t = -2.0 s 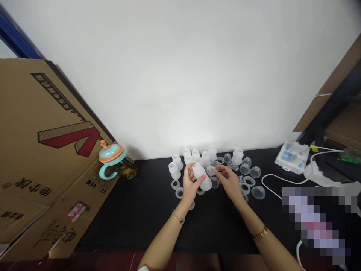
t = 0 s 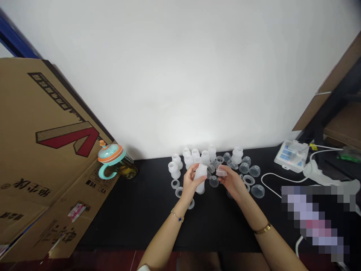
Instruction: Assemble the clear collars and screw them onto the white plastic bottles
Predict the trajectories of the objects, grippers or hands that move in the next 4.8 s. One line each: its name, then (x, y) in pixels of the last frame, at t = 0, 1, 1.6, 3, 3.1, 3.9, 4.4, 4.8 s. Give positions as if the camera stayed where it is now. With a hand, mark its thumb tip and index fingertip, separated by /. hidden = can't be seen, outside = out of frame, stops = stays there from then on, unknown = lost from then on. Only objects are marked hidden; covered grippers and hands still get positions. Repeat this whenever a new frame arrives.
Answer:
white plastic bottle: (201, 178) (202, 179) (205, 179) (207, 180) stops
clear screw collar: (221, 172) (218, 170) (215, 169) stops
left hand: (206, 176)/(199, 164) (207, 175)/(201, 166) (211, 180)/(205, 170) (213, 182)/(209, 172) stops

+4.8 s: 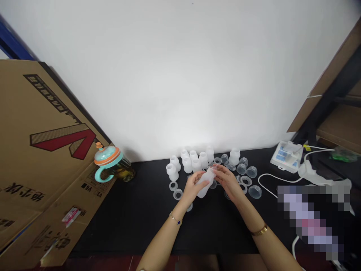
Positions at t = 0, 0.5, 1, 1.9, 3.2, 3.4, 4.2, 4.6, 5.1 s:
left hand: (209, 181)/(207, 173) (206, 176)/(209, 174) (203, 175)/(209, 176) stops

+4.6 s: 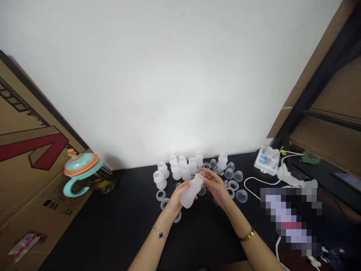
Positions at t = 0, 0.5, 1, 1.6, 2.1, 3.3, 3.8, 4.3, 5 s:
left hand: (192, 181)/(197, 181) (192, 181)/(197, 181) (193, 181)/(196, 181) (195, 184)/(195, 179) (195, 185)/(195, 180) (196, 186)/(194, 179) (199, 189)/(193, 176) (198, 190)/(195, 176) (197, 187)/(194, 176)

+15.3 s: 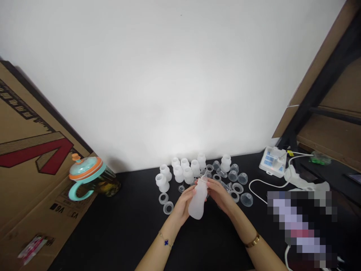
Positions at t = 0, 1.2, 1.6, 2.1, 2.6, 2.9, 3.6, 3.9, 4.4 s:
white plastic bottle: (198, 200) (198, 197) (197, 196) (195, 191) (197, 197) (197, 201) (199, 200) (201, 199) (201, 195)
left hand: (197, 189)/(203, 185) (199, 190)/(199, 183) (200, 191)/(198, 182) (200, 193)/(194, 182) (198, 191)/(199, 182) (197, 191)/(203, 185) (200, 195)/(202, 184) (202, 196)/(202, 183) (205, 195)/(201, 182)
right hand: (205, 181)/(198, 180) (204, 181)/(198, 179) (203, 182)/(197, 179) (202, 184)/(197, 178) (204, 184)/(196, 179) (206, 186)/(196, 181) (206, 186)/(198, 181) (205, 187)/(198, 180) (201, 190)/(198, 180)

